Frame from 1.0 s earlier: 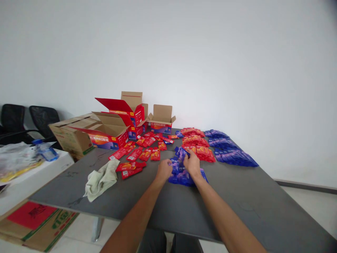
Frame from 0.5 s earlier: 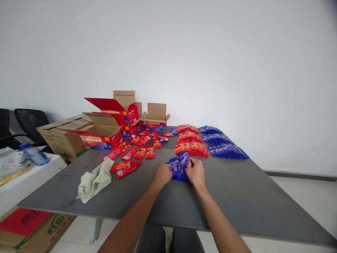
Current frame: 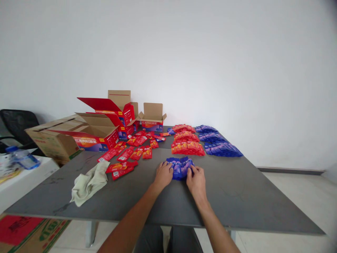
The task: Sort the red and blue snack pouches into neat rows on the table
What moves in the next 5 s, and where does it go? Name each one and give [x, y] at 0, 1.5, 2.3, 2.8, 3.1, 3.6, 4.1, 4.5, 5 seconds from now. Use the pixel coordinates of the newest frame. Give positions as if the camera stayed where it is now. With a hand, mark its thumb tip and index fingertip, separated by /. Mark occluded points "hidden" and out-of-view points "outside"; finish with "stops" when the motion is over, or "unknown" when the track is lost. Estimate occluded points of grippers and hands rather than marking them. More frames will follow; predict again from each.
blue snack pouch: [176, 167] [171, 164] [169, 170] stops
blue snack pouch: [171, 131] [171, 131] [171, 131] [171, 131] [171, 131] [168, 130] [166, 130] [164, 130] [168, 139]
right hand: [190, 168]/[191, 165] [179, 172]/[178, 167] [168, 148]/[166, 149] [169, 136]/[168, 136] [170, 132]/[169, 132] [168, 133]/[170, 133] [167, 131]/[166, 129] [166, 132]/[164, 129] [169, 142]/[169, 137]

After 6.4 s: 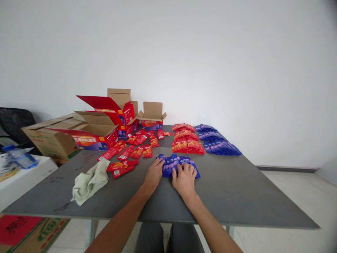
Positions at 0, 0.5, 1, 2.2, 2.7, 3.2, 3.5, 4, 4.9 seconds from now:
row of blue snack pouches: [182, 167] [180, 164] [180, 165] [179, 166] [184, 166] [196, 165] [205, 165] [220, 166] [234, 163]
left hand: [161, 165]/[166, 161] [178, 169]/[182, 163] [181, 177]/[184, 163] [178, 179]/[183, 168] [184, 179]/[189, 168] [200, 179]/[204, 168] [211, 179]/[215, 168] [228, 178]/[231, 167] [245, 173]/[247, 164]
right hand: [175, 169]/[177, 166] [187, 170]/[185, 163] [189, 176]/[188, 165] [188, 179]/[185, 167] [193, 179]/[190, 167] [208, 179]/[205, 167] [219, 179]/[216, 167] [235, 179]/[233, 166] [250, 174]/[246, 163]

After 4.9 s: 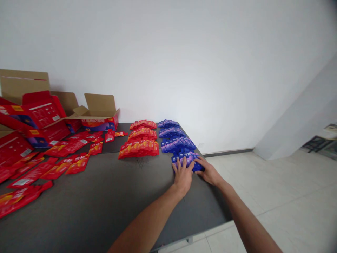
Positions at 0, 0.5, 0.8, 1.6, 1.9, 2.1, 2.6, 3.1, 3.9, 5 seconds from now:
red snack pouch: [78, 164] [78, 164] [78, 164] [78, 164] [78, 164] [78, 164] [84, 164] [109, 166] [109, 178] [106, 184]
left hand: [191, 171]/[194, 161] [193, 172]/[194, 159] [194, 173]/[194, 160] [148, 175]/[149, 161] [117, 176]/[118, 164] [98, 175]/[99, 163] [92, 171]/[88, 168] [101, 169]/[107, 168] [102, 173]/[101, 162] [102, 166]/[100, 173]
right hand: [196, 171]/[195, 160] [195, 172]/[195, 157] [194, 173]/[194, 156] [153, 173]/[152, 158] [124, 176]/[124, 161] [108, 175]/[109, 162] [105, 173]/[106, 164] [107, 176]/[106, 168] [105, 169]/[109, 162] [101, 166]/[107, 175]

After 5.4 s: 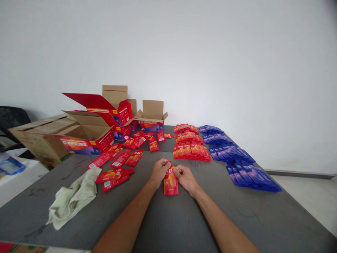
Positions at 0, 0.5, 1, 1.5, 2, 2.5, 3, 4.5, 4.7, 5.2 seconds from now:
red snack pouch: [171, 180] [176, 176] [174, 179] [172, 178] [173, 177] [175, 177] [177, 177] [178, 177] [178, 177] [187, 177]
red snack pouch: [154, 145] [154, 145] [154, 145] [154, 145] [153, 145] [163, 161] [165, 165] [171, 174] [171, 175] [182, 175]
left hand: [172, 163]/[171, 165] [173, 174]/[174, 165] [175, 194]/[179, 169] [172, 176]/[173, 164] [163, 154]/[159, 148] [163, 164]/[163, 167] [166, 169]/[164, 168] [173, 185]/[171, 174] [173, 186]/[174, 170] [183, 186]/[186, 173]
right hand: [173, 169]/[175, 175] [180, 168]/[179, 166] [177, 183]/[173, 169] [175, 173]/[171, 167] [173, 174]/[169, 168] [176, 175]/[172, 169] [176, 172]/[174, 165] [177, 184]/[174, 169] [177, 186]/[174, 170] [188, 191]/[182, 171]

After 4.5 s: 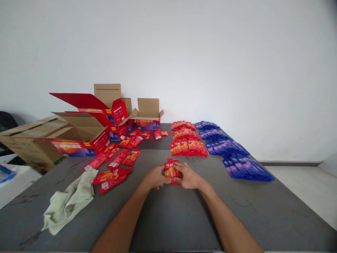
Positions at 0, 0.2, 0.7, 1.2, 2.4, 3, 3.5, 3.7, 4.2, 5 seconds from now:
red snack pouch: [176, 173] [177, 173] [185, 173] [206, 169] [215, 171] stops
red snack pouch: [170, 171] [170, 172] [180, 171] [201, 168] [205, 169] stops
pair of red snack pouches: [113, 183] [113, 183] [113, 183] [113, 183] [113, 183] [107, 186] [119, 184] [132, 182] [164, 178] [164, 176]
red snack pouch: [108, 176] [108, 176] [108, 176] [108, 176] [108, 176] [103, 178] [116, 179] [127, 180] [160, 176] [155, 175]
left hand: [171, 181]/[169, 171] [171, 182]/[172, 167] [181, 182]/[184, 169] [207, 178]/[206, 167] [178, 172]/[177, 163] [127, 180]/[125, 169] [135, 176]/[136, 169] [148, 173]/[144, 170] [163, 168]/[163, 169] [154, 166]/[152, 163]
right hand: [175, 180]/[172, 165] [175, 182]/[172, 167] [187, 186]/[180, 167] [210, 184]/[203, 166] [182, 179]/[182, 163] [146, 181]/[143, 170] [154, 179]/[151, 172] [159, 178]/[156, 171] [172, 174]/[167, 168] [168, 170]/[170, 166]

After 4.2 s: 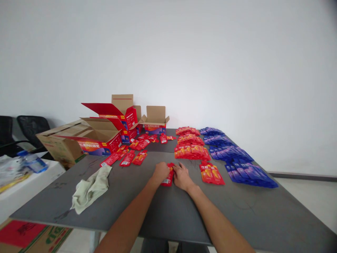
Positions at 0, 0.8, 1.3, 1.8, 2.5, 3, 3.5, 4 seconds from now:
pair of red snack pouches: [168, 177] [167, 176] [168, 175] [171, 171] [171, 168] [178, 168] [200, 171] [204, 171]
left hand: [167, 168]/[167, 169] [159, 165]/[158, 163] [173, 172]/[169, 172] [169, 168]/[170, 166] [168, 159]/[168, 162] [177, 169]/[173, 164] [198, 172]/[195, 165] [200, 174]/[202, 172]
right hand: [175, 174]/[170, 168] [172, 170]/[173, 167] [179, 172]/[174, 162] [177, 162]/[175, 162] [175, 163]/[175, 167] [184, 165]/[182, 164] [211, 181]/[208, 171] [211, 182]/[209, 173]

